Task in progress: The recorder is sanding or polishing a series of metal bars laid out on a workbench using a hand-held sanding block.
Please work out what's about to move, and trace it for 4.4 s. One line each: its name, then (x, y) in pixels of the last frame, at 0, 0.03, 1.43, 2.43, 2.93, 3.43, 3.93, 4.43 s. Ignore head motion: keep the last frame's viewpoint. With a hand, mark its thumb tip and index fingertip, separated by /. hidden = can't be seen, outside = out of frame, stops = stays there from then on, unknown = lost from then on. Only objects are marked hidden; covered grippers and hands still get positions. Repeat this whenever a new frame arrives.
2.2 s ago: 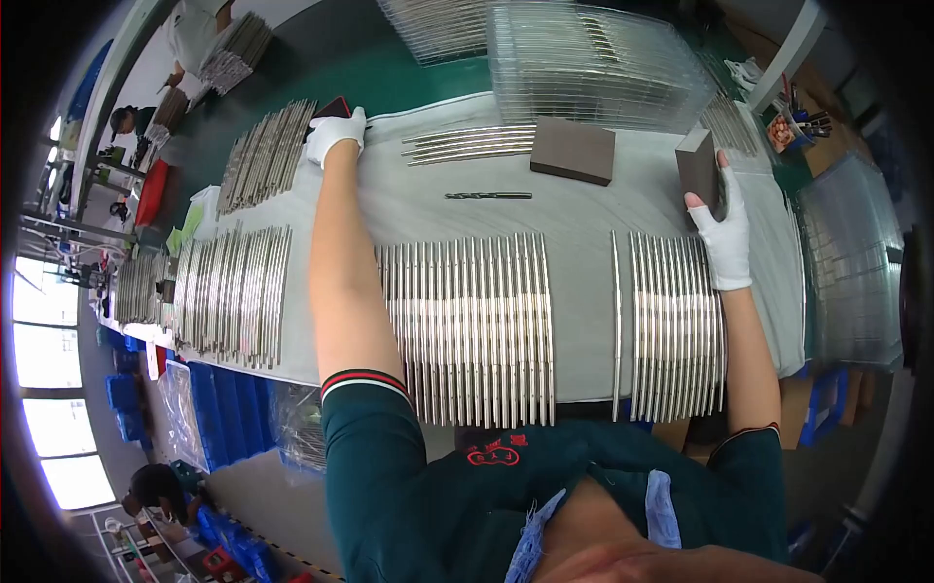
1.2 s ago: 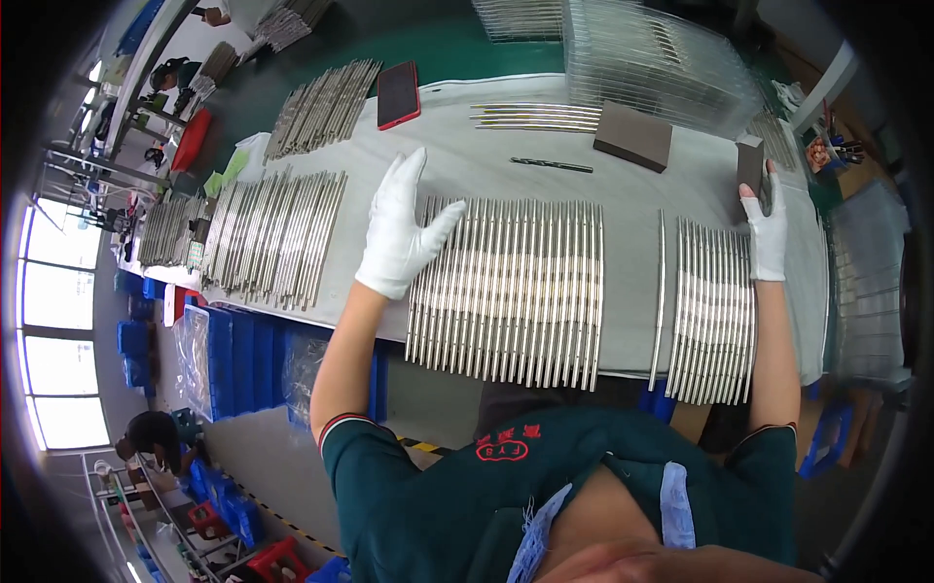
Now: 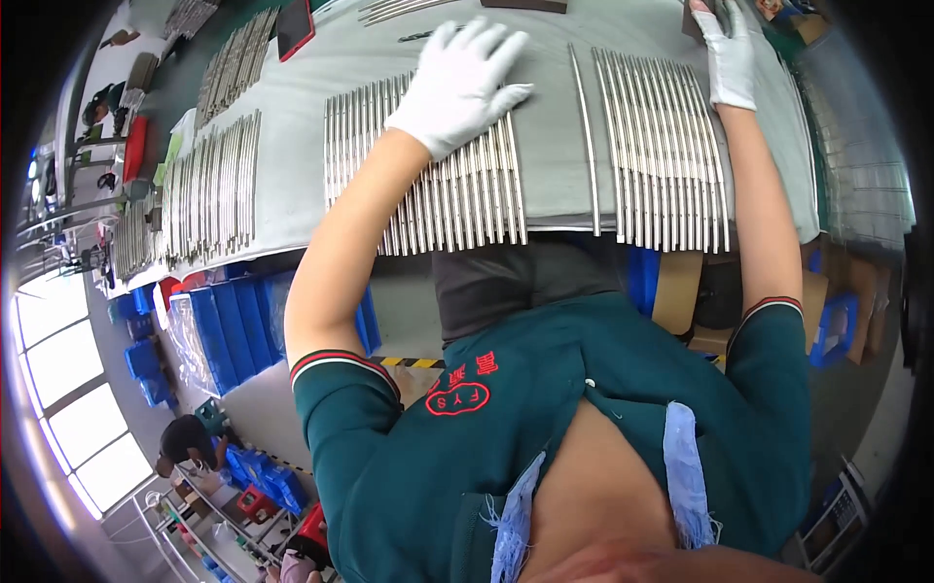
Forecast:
row of shiny metal bars: (445, 175) (445, 175) (640, 171) (566, 178) (642, 180) (511, 150) (491, 149) (491, 149)
left hand: (524, 87)/(512, 32) (540, 89)/(530, 35) (685, 109)/(681, 56) (647, 111)/(644, 53) (712, 133)/(698, 87) (597, 130)/(604, 77) (479, 223)/(458, 144) (403, 213)/(382, 148)
right hand: (694, 5)/outside (691, 5)/outside outside outside outside (650, 23)/(681, 6) (767, 269)/(750, 266) (723, 267)/(705, 276)

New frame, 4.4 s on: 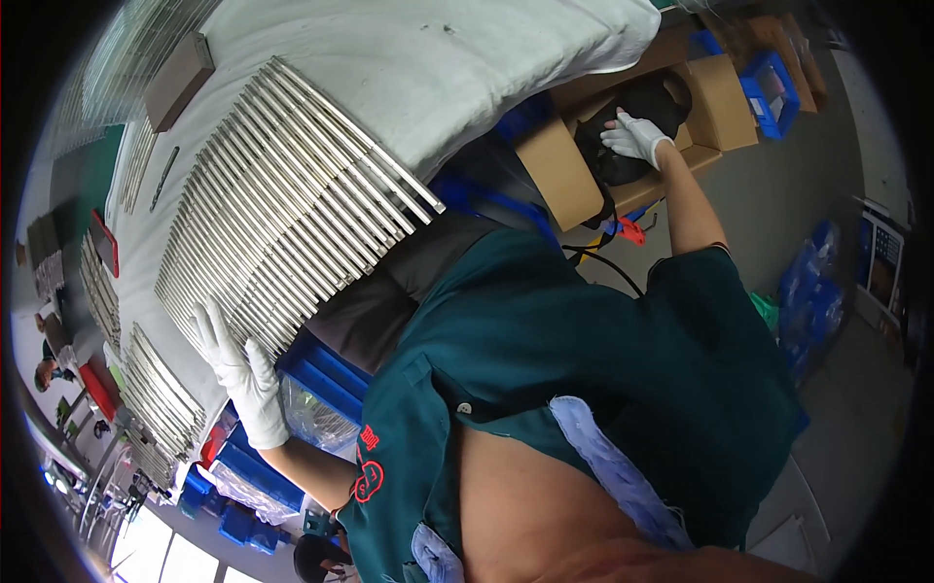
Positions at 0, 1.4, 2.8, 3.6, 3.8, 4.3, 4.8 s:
left hand: (254, 335)/(206, 297) (257, 343)/(199, 329) (317, 290)/(242, 274) (491, 192)/(432, 117) (467, 240)/(395, 151) (494, 238)/(427, 138) (500, 243)/(449, 138)
right hand: (614, 107)/(602, 127) (625, 95)/(609, 105) (224, 61)/(207, 13) unknown

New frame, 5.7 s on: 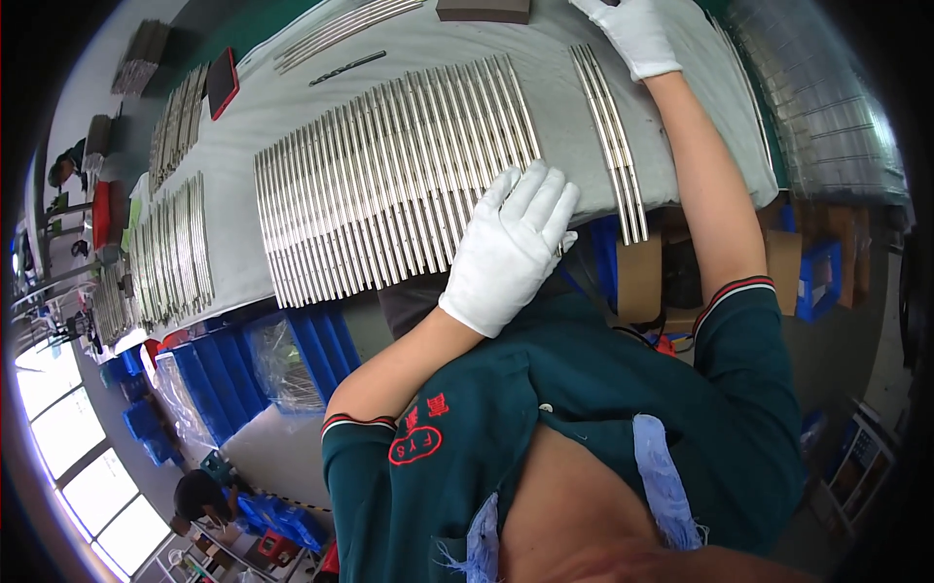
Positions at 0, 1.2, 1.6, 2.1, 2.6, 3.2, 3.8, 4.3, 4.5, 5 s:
brown sanding block: hidden (632, 16) (613, 6) (604, 8) (605, 5) (522, 28) (533, 83) (494, 106) (553, 42) (602, 2)
left hand: (566, 241)/(568, 186) (580, 260)/(581, 209) (573, 274)/(568, 200) (592, 284)/(593, 192) (556, 282)/(550, 193) (547, 254)/(545, 187) (559, 271)/(558, 223) (567, 272)/(563, 227) (559, 267)/(556, 223) (578, 272)/(607, 206)
right hand: outside (614, 18)/outside outside outside outside (527, 62)/(513, 1) (555, 107)/(505, 79) (523, 130)/(475, 114) (573, 79)/(537, 30) (581, 7)/outside

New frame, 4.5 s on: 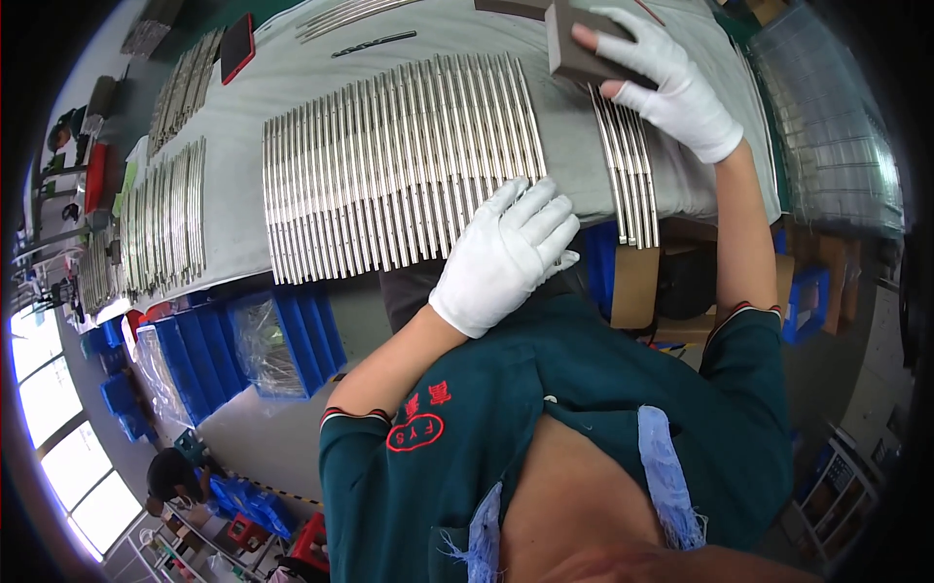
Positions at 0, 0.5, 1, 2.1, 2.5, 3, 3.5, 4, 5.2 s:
brown sanding block: (587, 47) (637, 16) (626, 21) (629, 15) (624, 11) (627, 12) (623, 1) stops
row of shiny metal bars: (420, 163) (424, 163) (420, 165) (406, 164) (404, 162) (402, 164) (401, 165) (401, 162) (474, 146)
left hand: (567, 267)/(570, 223) (586, 273)/(623, 211) (562, 282)/(562, 187) (530, 279)/(525, 181) (530, 272)/(523, 174) (534, 282)/(535, 184) (562, 289)/(575, 196) (482, 275)/(445, 174) (543, 303)/(533, 193)
right hand: (602, 85)/(576, 33) (618, 17)/outside (603, 21)/outside (613, 18)/outside (614, 23)/outside (616, 21)/outside (621, 21)/outside (628, 21)/outside (622, 13)/outside

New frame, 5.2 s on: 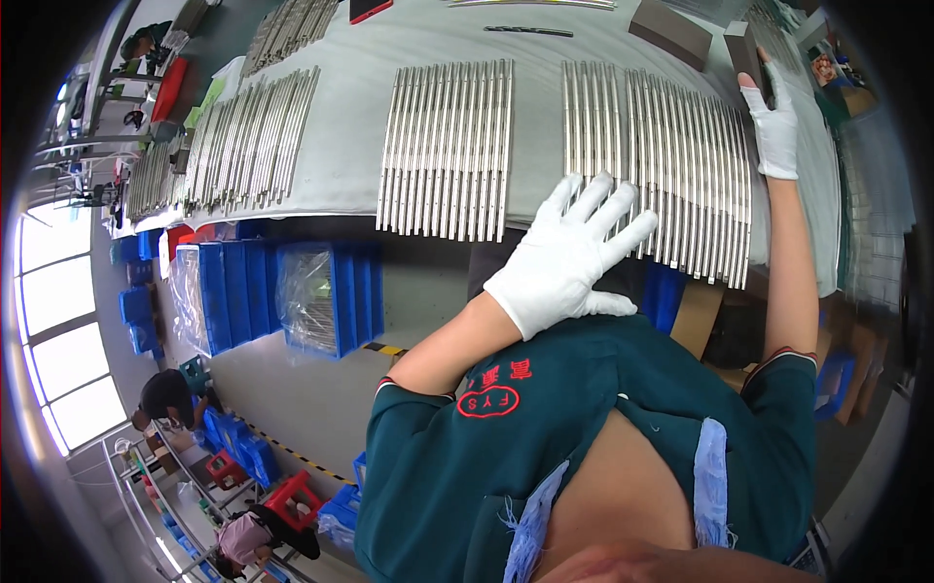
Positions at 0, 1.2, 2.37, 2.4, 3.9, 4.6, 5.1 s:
brown sanding block: (746, 61) (752, 60) (749, 60) (749, 60) (747, 68) (748, 66) (640, 113)
row of shiny metal bars: (606, 153) (604, 157) (583, 152) (585, 153) (622, 159) (613, 158) (610, 164)
left hand: (631, 314)/(649, 212) (554, 263)/(520, 164) (524, 240)/(486, 154) (532, 247)/(498, 157) (571, 217)/(577, 147) (582, 289)/(588, 199) (528, 236)/(550, 180)
right hand: (742, 72)/(757, 48) (745, 76)/(761, 53) (743, 75)/(760, 51) (742, 74)/(760, 50) (739, 83)/(758, 56) (739, 79)/(760, 54) (648, 153)/(639, 86)

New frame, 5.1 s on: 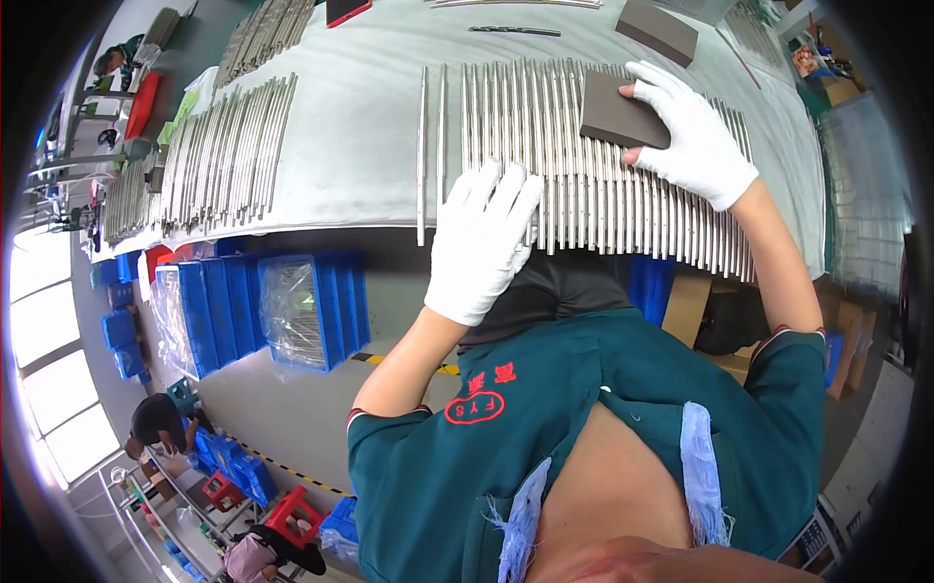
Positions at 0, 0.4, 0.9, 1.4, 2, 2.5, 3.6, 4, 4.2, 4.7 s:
brown sanding block: (623, 111) (616, 108) (572, 109) (531, 98) (570, 108) (626, 109) (556, 101) (592, 101) (586, 68) (470, 25)
left hand: (516, 239)/(537, 182) (522, 247)/(539, 200) (537, 251)/(545, 209) (537, 249)/(552, 207) (548, 254)/(553, 205) (558, 267)/(554, 196) (538, 169)/(454, 116) (521, 208)/(472, 142) (513, 251)/(512, 186) (507, 245)/(515, 184)
right hand: (632, 150)/(622, 84) (648, 153)/(616, 104) (611, 142)/(566, 115) (585, 131)/(526, 107) (606, 139)/(557, 114) (663, 152)/(625, 112) (595, 135)/(549, 105) (625, 135)/(581, 101) (618, 116)/(587, 65) (514, 30)/(500, 37)

